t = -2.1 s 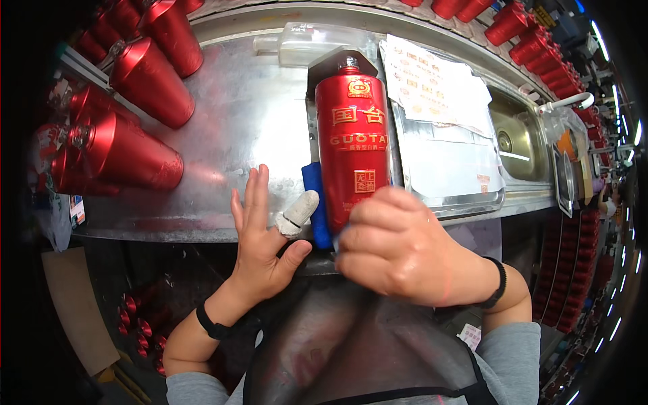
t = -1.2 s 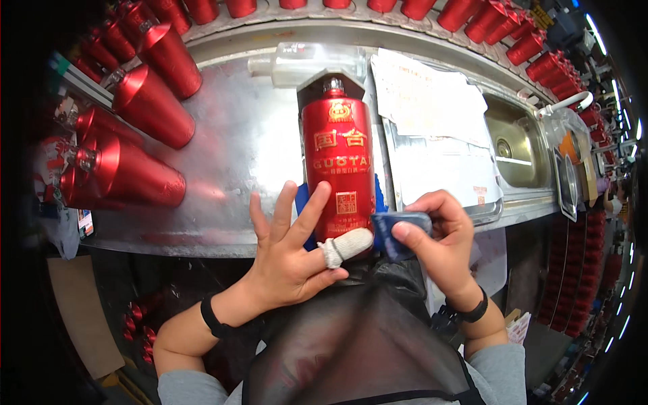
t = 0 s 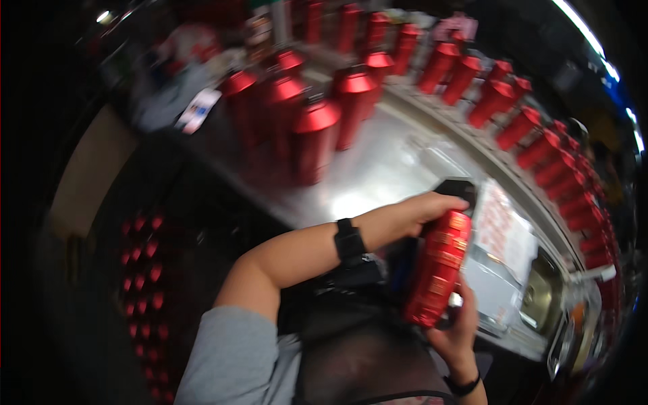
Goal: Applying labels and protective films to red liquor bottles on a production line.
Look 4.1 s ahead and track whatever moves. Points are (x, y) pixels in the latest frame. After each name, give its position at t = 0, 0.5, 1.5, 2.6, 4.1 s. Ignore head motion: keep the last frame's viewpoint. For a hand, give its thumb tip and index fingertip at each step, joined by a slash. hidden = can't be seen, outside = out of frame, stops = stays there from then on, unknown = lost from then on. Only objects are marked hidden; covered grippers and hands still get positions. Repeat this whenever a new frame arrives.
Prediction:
red bottle with gold lettering: (438, 267) (211, 257) (177, 355) hidden hidden
red embossed bottle: (352, 103) (352, 103) (352, 103) (352, 103) (434, 225)
left hand: (464, 201)/(461, 216) (200, 248)/(197, 235) (165, 352)/(166, 359) (401, 177)/(388, 117) (440, 173)/(429, 164)
right hand: (420, 315)/(460, 273) (415, 289)/(419, 229) (420, 237)/(427, 198) (462, 304)/(481, 280) (443, 317)/(473, 272)

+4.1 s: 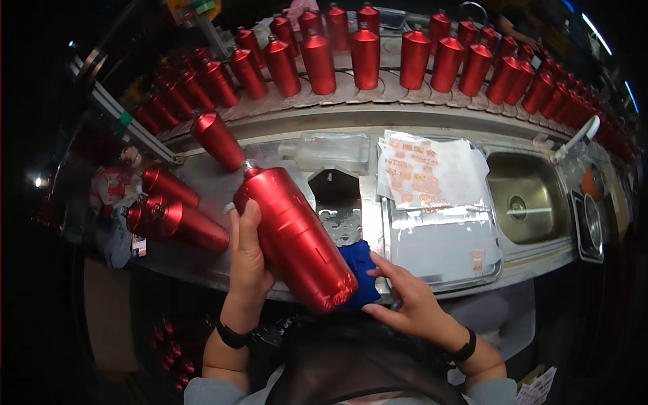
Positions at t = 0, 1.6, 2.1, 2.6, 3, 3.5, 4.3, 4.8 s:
dark blue squeegee: hidden (490, 354) outside outside outside outside outside outside
white printed decal sheet: hidden outside outside outside outside outside outside (521, 403)
right hand: (371, 309)/(378, 253) (510, 342)/(514, 341) outside outside outside outside outside outside

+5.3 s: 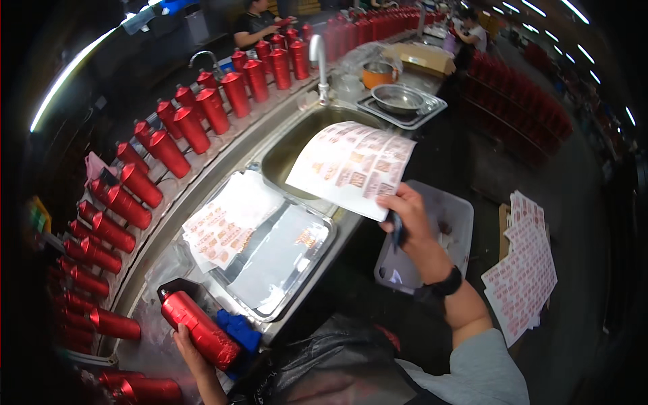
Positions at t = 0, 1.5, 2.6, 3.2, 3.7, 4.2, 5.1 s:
dark blue squeegee: (396, 229) (350, 196) (339, 224) (336, 231) (338, 230) (336, 218) hidden
white printed decal sheet: (352, 167) (323, 151) stops
small square gold decal: (307, 238) (307, 238) (307, 238) (302, 228) (307, 221) (311, 207) (211, 281)
left hand: (178, 324)/(185, 319) (191, 330)/(193, 322) (192, 330)/(194, 321) (193, 330)/(194, 322) (190, 330)/(193, 321) (184, 330)/(189, 320) (197, 331)/(188, 317)
right hand: (382, 195)/(378, 190) (324, 185)/(330, 175) (315, 222)/(324, 202) (312, 227)/(320, 204) (320, 220)/(325, 207) (319, 198)/(324, 196) (233, 266)/(235, 260)

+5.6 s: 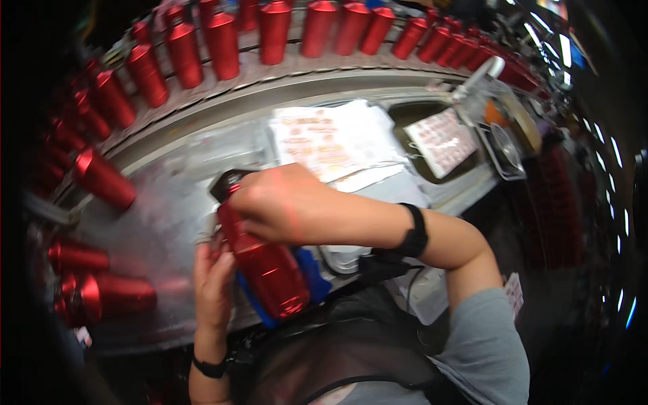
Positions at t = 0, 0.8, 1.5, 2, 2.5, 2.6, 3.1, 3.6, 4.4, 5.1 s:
small square gold decal: (336, 208) (298, 212) hidden hidden hidden (272, 277) (278, 280) stops
left hand: (229, 252)/(218, 219) (233, 247)/(222, 219) (251, 279)/(219, 233) (260, 283)/(222, 234) (285, 293)/(233, 241) (282, 291)/(233, 240) (283, 296)/(231, 241) (282, 294)/(233, 243) (284, 294)/(232, 241) (284, 299)/(234, 243)
right hand: (251, 228)/(249, 212) (307, 208)/(317, 198) (286, 288)/(288, 273) (304, 312)/(306, 297) (282, 282)/(290, 268) (281, 273)/(290, 262) (294, 299)/(311, 268) (278, 278)/(304, 257) (276, 276)/(303, 257) (289, 296)/(307, 265)

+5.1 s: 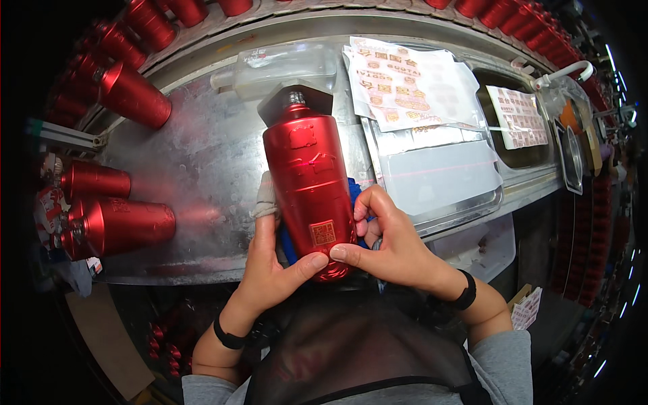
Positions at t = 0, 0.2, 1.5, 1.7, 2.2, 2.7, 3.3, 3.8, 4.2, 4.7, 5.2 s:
dark blue squeegee: hidden hidden hidden hidden hidden hidden (350, 220) (361, 218) (354, 268) (354, 265) (378, 255)
right hand: (333, 254)/(361, 219) (328, 248)/(360, 218) (328, 236)/(361, 216) (326, 232)/(360, 216) (326, 241)/(362, 215) (332, 242)/(362, 218) (338, 228)/(346, 203) (350, 222)/(357, 201) (365, 282)/(369, 282) (374, 275)/(367, 273) (366, 262)/(371, 245)

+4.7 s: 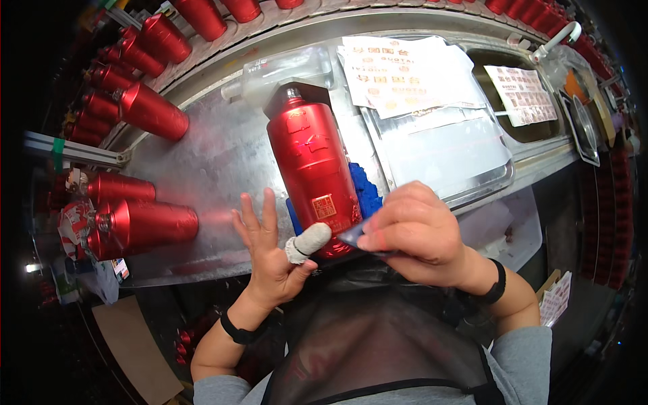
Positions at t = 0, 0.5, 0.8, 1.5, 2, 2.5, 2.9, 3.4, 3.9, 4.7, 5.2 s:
dark blue squeegee: (359, 237) (383, 228) (404, 229) (362, 192) (394, 185) (360, 255) (352, 227) (436, 139) (420, 64) (423, 59) (445, 102)
gold lettering decal strip: hidden hidden hidden hidden hidden hidden hidden hidden (394, 43) (393, 42) (392, 82)
left hand: (323, 262)/(319, 227) (325, 232)/(322, 193) (345, 260)/(350, 232) (301, 239)/(299, 196) (349, 240)/(346, 204) (316, 252)/(309, 209) (327, 266)/(299, 199) (304, 246)/(284, 191) (285, 226)/(264, 179) (290, 221)/(273, 180) (294, 211)/(280, 166)
right hand: (382, 248)/(370, 242) (372, 236)/(375, 218) (395, 239)/(397, 221) (351, 197)/(354, 176) (387, 185)/(393, 168) (350, 261)/(345, 250) (340, 232)/(340, 212) (417, 106)/(421, 117) (401, 47)/(404, 33) (404, 45)/(405, 37) (417, 76)/(423, 71)

